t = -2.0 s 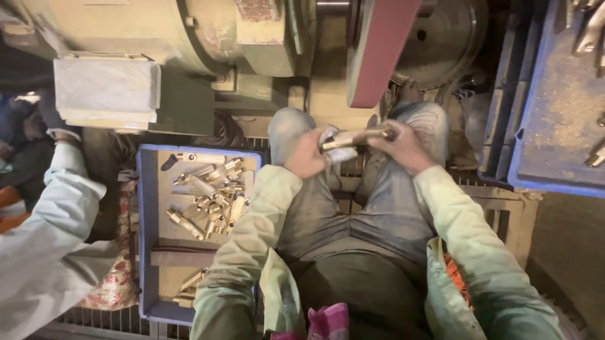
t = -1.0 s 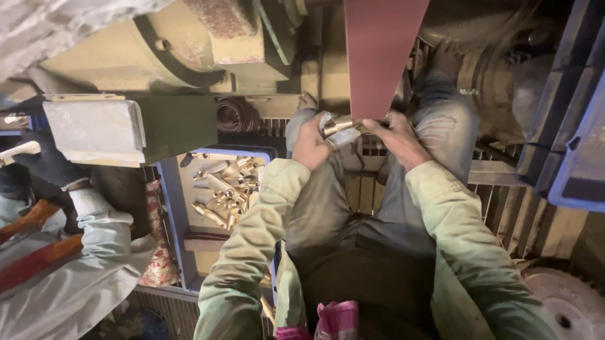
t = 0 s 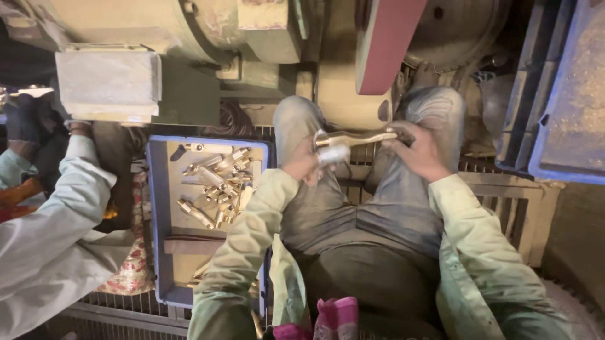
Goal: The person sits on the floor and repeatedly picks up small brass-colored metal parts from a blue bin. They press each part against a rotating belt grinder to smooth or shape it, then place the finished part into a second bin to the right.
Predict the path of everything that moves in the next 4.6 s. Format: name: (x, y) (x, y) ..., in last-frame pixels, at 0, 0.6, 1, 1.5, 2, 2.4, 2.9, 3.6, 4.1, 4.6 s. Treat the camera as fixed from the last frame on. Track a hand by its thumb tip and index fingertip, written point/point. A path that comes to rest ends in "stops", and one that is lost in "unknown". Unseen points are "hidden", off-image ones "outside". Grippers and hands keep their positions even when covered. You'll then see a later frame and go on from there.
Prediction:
brass lever handle: (357, 139) (350, 116) (350, 112) (353, 112) (353, 111) (355, 111) (239, 141) (267, 153) hidden hidden
brass lever handle: hidden hidden hidden hidden hidden hidden hidden outside (406, 156) (391, 120)
left hand: (337, 156)/(338, 146) (336, 135)/(331, 122) (326, 125)/(325, 106) (331, 124)/(330, 104) (327, 126)/(333, 111) (326, 122)/(326, 103) (230, 159)/(243, 157) (262, 144)/(277, 143) (376, 171)/(376, 154) (370, 136)/(376, 125)
right hand: (384, 142)/(386, 129) (367, 118)/(364, 113) (362, 115)/(358, 114) (367, 112)/(363, 110) (366, 111)/(362, 108) (365, 110)/(361, 109) (578, 67)/(602, 58) outside (401, 164)/(411, 146) (405, 126)/(408, 117)

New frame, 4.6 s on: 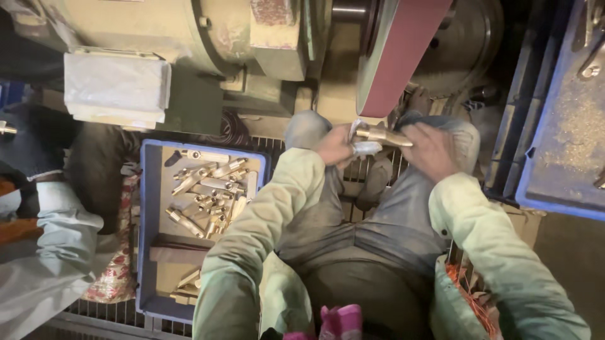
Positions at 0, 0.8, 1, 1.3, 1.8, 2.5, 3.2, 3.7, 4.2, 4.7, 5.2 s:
brass lever handle: (386, 137) (383, 126) (381, 125) (376, 127) (375, 123) (386, 131) (397, 131) (391, 125) (395, 125) (384, 164) (401, 129)
left hand: (365, 151)/(371, 141) (366, 129)/(368, 134) (370, 131)/(368, 133) (369, 138)/(368, 122) (357, 132)/(364, 131) (375, 143)/(371, 126) (370, 138)/(374, 131) (368, 131)/(369, 126) (366, 132)/(373, 123) (371, 174)/(368, 151) (373, 137)/(375, 131)
right hand: (399, 144)/(402, 134) (385, 132)/(387, 121) (391, 130)/(393, 121) (395, 126)/(397, 122) (381, 123)/(377, 112) (402, 140)/(403, 126) (402, 136)/(401, 136) (396, 128)/(397, 125) (399, 134)/(399, 132) (410, 174)/(404, 164) (404, 137)/(404, 137)

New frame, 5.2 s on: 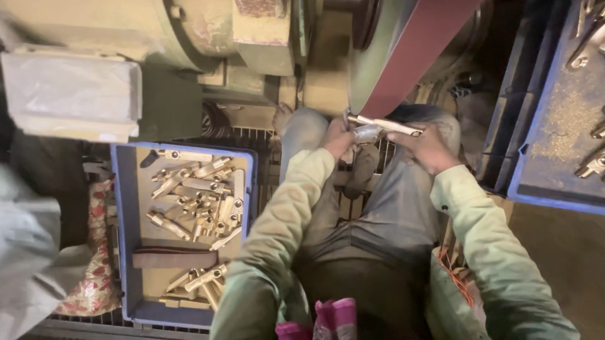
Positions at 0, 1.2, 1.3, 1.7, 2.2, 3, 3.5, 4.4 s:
brass lever handle: (388, 126) (380, 140) (375, 162) (346, 135) (347, 116) (347, 116) (352, 171) (345, 116)
left hand: (359, 133)/(361, 127) (357, 145)/(349, 128) (354, 166)/(349, 142) (329, 147)/(320, 132) (317, 140)/(319, 120) (317, 135)/(316, 112) (320, 171)/(320, 158) (302, 137)/(307, 117)
right hand: (391, 136)/(391, 135) (385, 152)/(383, 141) (382, 166)/(377, 153) (348, 133)/(345, 128) (345, 125)/(344, 121) (345, 120)/(344, 118) (367, 165)/(370, 145) (341, 122)/(337, 117)

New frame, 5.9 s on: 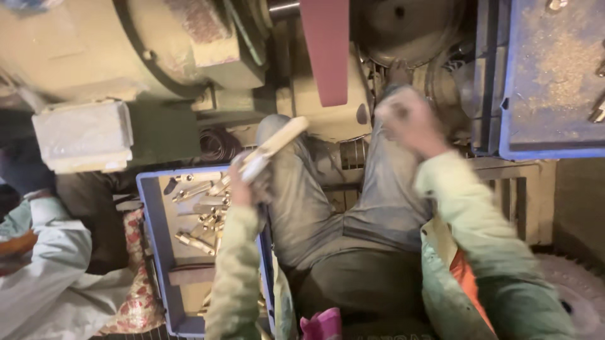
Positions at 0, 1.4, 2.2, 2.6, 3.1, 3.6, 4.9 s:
brass lever handle: (276, 142) hidden (185, 211) stops
brass lever handle: hidden (362, 153) (352, 120) (353, 117) (351, 119) (348, 119) (366, 128)
left hand: (243, 162)/(247, 152) (341, 165)/(334, 150) (338, 129)/(343, 131) (339, 127)/(341, 133) (339, 132)/(339, 129) (336, 135)/(339, 130) (340, 139)/(342, 132)
right hand: (384, 108)/(387, 105) (376, 166)/(381, 152) (360, 123)/(371, 118) (361, 128)/(363, 119) (370, 120)/(372, 115) (362, 118)/(364, 113) (373, 144)/(374, 137)

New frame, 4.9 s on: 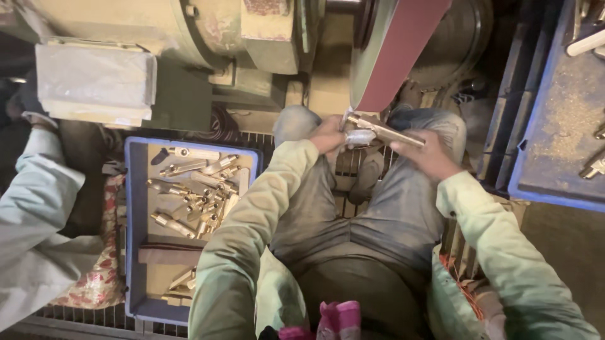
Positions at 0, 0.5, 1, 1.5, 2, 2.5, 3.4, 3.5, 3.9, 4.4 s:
brass lever handle: (386, 131) (387, 121) (381, 120) (387, 120) (381, 159) (389, 122) (385, 113) (388, 115) (386, 151) (344, 120)
left hand: (356, 137)/(358, 131) (358, 133)/(364, 127) (355, 131)/(359, 125) (363, 127)/(366, 122) (361, 163)/(361, 137) (363, 130)/(364, 129) (359, 128)/(361, 124) (361, 127)/(365, 121) (363, 161)/(362, 140) (328, 134)/(325, 119)
right hand: (394, 146)/(394, 141) (393, 127)/(391, 127) (387, 121)/(389, 116) (393, 131)/(393, 129) (413, 166)/(399, 171) (393, 129)/(395, 130) (391, 122)/(390, 117) (391, 122)/(391, 118) (397, 164)/(396, 149) (352, 124)/(348, 120)

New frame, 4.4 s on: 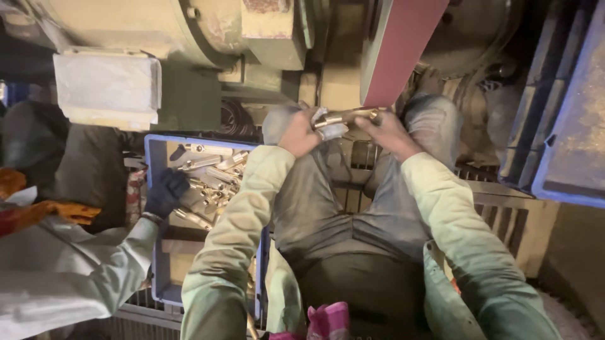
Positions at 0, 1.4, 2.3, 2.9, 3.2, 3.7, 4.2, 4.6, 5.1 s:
brass lever handle: (348, 117) (349, 108) (343, 122) (346, 108) (362, 109) (347, 121) (345, 113) (347, 111) (349, 109)
left hand: (331, 132)/(328, 117) (330, 121)/(330, 100) (328, 140)/(320, 120) (319, 126)/(321, 101) (330, 121)/(333, 117) (330, 137)/(326, 123) (316, 129)/(319, 110) (326, 122)/(329, 110) (323, 118)/(325, 104)
right hand: (357, 120)/(354, 116) (359, 107)/(355, 107) (366, 126)/(363, 119) (364, 110)/(360, 105) (378, 119)/(389, 100) (363, 122)/(359, 116) (358, 112)/(355, 110) (362, 110)/(360, 106) (361, 108)/(358, 104)

